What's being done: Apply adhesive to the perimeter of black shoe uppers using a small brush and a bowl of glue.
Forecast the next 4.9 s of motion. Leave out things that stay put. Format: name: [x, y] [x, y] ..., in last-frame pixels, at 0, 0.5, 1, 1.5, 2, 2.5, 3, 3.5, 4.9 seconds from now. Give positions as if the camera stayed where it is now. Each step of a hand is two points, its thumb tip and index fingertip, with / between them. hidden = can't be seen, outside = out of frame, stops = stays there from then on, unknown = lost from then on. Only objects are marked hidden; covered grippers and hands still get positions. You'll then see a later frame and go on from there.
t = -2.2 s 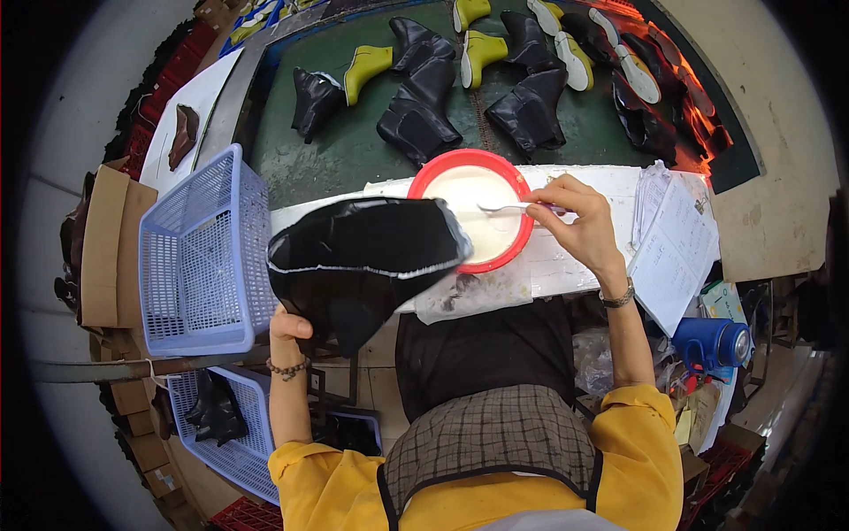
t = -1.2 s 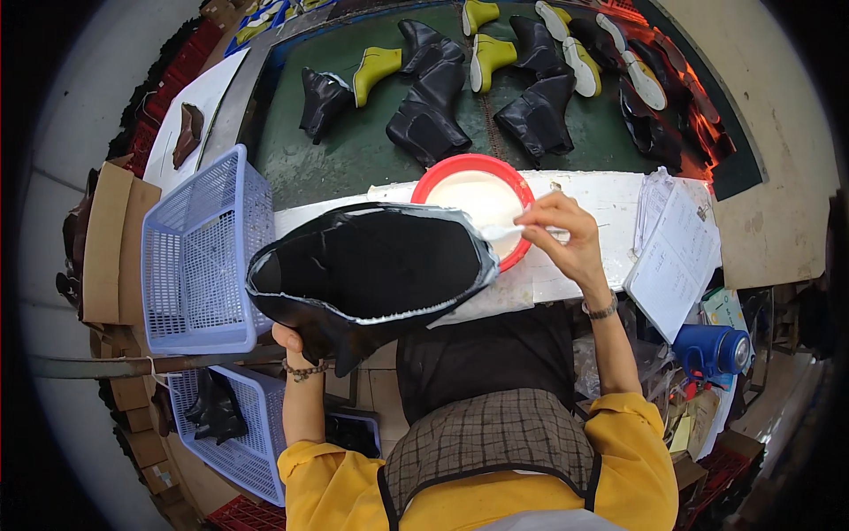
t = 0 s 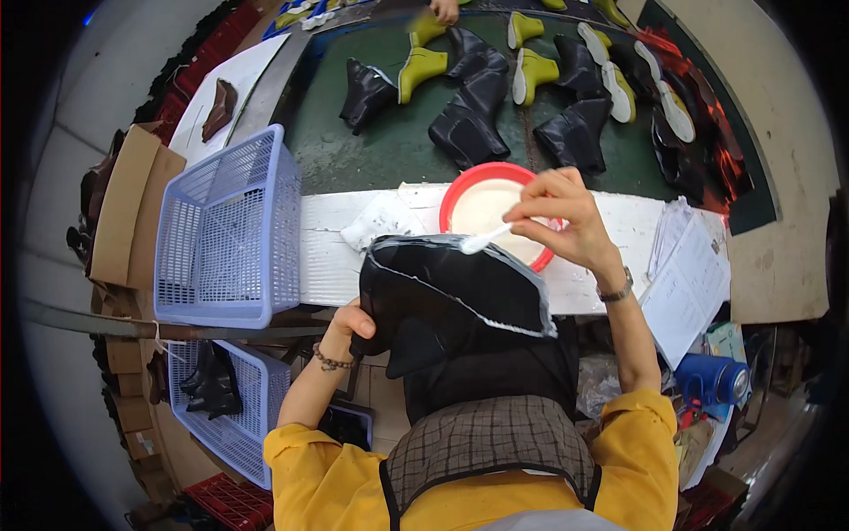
small white glue brush: [496, 234] [599, 189] [592, 198] [596, 191] [595, 190] [591, 190] [585, 182] [548, 243] [545, 224]
black shoe upper: [448, 299] [337, 112] [343, 73] [380, 138] stops
black shoe upper: [216, 389] [216, 389] [216, 389] [216, 389] [222, 364] [221, 377] [299, 277] [361, 247] [377, 231]
left hand: [364, 333]/[412, 291] [328, 163]/[346, 144] [343, 104]/[348, 103] [339, 183]/[318, 164] [222, 381]/[198, 385] [209, 393]/[198, 395] [267, 324]/[257, 296] [359, 235]/[339, 195] [389, 264]/[353, 194]
right hand: [515, 230]/[514, 218] [597, 204]/[589, 205] [593, 214]/[587, 215] [594, 207]/[589, 208] [586, 206]/[585, 206] [582, 207]/[583, 206] [588, 205]/[582, 198] [560, 247]/[564, 244] [562, 230]/[565, 225]

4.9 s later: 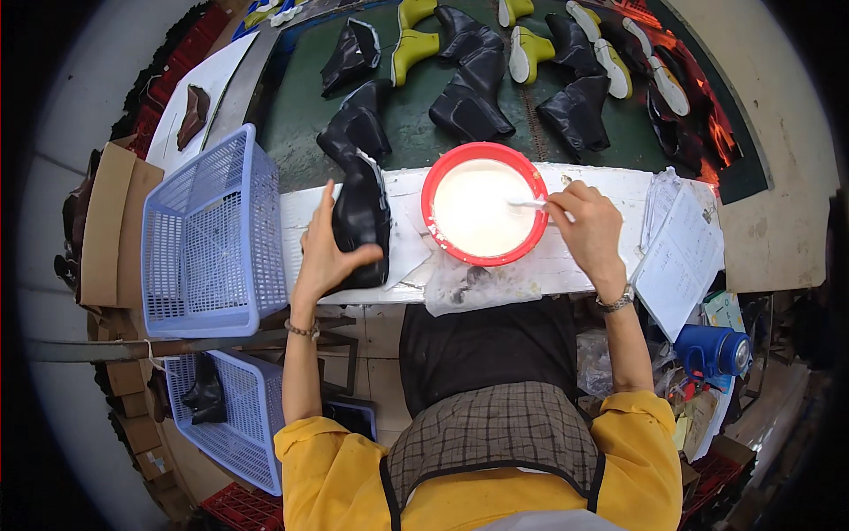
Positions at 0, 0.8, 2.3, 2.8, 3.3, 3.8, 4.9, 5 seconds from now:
small white glue brush: [533, 203] [474, 224] [492, 214] [488, 213] [462, 219] [506, 136] [574, 169] [578, 163]
black shoe upper: [361, 223] [393, 214] [382, 262] [392, 269] [437, 293] [381, 231] [309, 85] [309, 85]
left hand: [376, 256]/[332, 187] [369, 278]/[362, 225] [334, 286]/[330, 261] [336, 279]/[338, 247] [385, 326]/[399, 296] [353, 296]/[369, 265] [318, 144]/[320, 131] [302, 237]/[316, 233]
right hand: [551, 208]/[554, 202] [498, 229]/[499, 220] [518, 212]/[518, 199] [509, 216]/[510, 205] [489, 214]/[486, 199] [527, 156]/[522, 148] [577, 188]/[571, 190] [581, 184]/[576, 184]

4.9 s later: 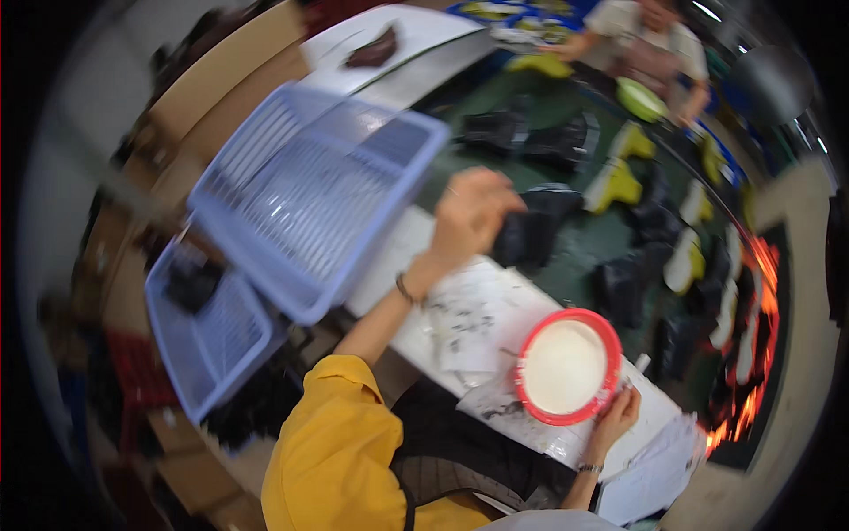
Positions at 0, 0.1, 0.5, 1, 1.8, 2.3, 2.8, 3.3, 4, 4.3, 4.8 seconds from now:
small white glue brush: [635, 373] [641, 370] [641, 373] [634, 371] [600, 400] [600, 409] [566, 395] [590, 393] [598, 398] [566, 382] [553, 401]
black shoe upper: [194, 283] [194, 283] [193, 287] [212, 303] [443, 297] [435, 328] [470, 407] [481, 323] [462, 293] [501, 347] [544, 327]
left hand: [488, 211]/[501, 204] [426, 301]/[443, 311] [199, 281]/[198, 264] [214, 292]/[207, 273] [462, 309]/[453, 243] [456, 304]/[461, 285] [503, 390]/[501, 378] [500, 279]/[488, 261] [415, 337]/[448, 274] [434, 380]/[476, 329] [489, 367]/[504, 313]
right hand: [626, 388]/[621, 386] [631, 387]/[627, 383] [633, 387]/[626, 389] [624, 388]/[621, 384] [604, 412]/[608, 409] [604, 424]/[608, 417] [576, 406]/[585, 398] [586, 410]/[594, 401] [604, 410]/[608, 406] [574, 397]/[580, 390] [563, 414]/[573, 407]

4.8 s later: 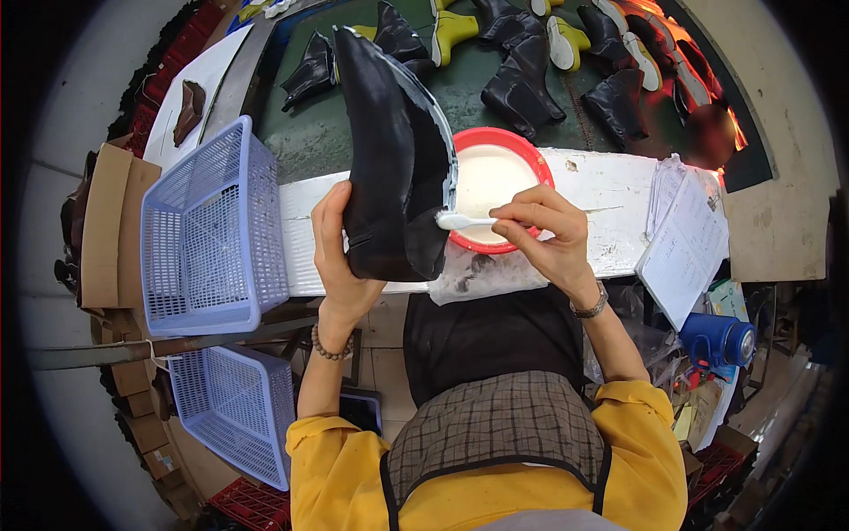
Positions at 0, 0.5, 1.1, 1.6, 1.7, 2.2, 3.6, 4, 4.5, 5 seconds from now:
small white glue brush: [475, 220] [481, 221] [497, 191] [493, 186] [485, 187] [430, 208] [544, 192] [562, 196] stops
black shoe upper: [395, 166] [393, 156] [393, 250] [401, 254] [408, 260] [457, 293] [283, 122] [313, 119] stops
left hand: [397, 238]/[341, 182] [377, 223]/[350, 175] [323, 313]/[349, 272] [328, 321]/[361, 277] [334, 323]/[368, 281] [381, 329]/[424, 292] [297, 147]/[271, 150] [330, 256]/[321, 242] [343, 276]/[350, 269] [337, 266]/[349, 263]
right hand: [498, 226]/[499, 211] [507, 236]/[505, 228] [518, 196]/[519, 183] [511, 192]/[511, 181] [505, 192]/[504, 180] [456, 199]/[453, 186] [564, 180]/[553, 187] [595, 180]/[577, 175] [594, 183]/[576, 179] [577, 181]/[564, 177]

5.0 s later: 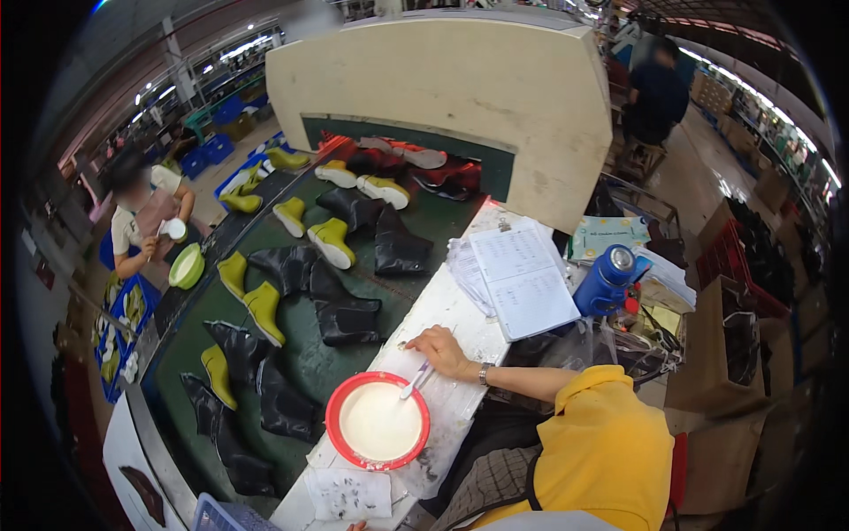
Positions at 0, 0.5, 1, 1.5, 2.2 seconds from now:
left hand: outside/[362, 524] [353, 530]/[359, 523] [360, 521]/[364, 521] outside outside
right hand: [417, 344]/[409, 348] [417, 347]/[410, 349] [417, 352]/[410, 354] [409, 340]/[416, 336] [362, 511]/[368, 501]

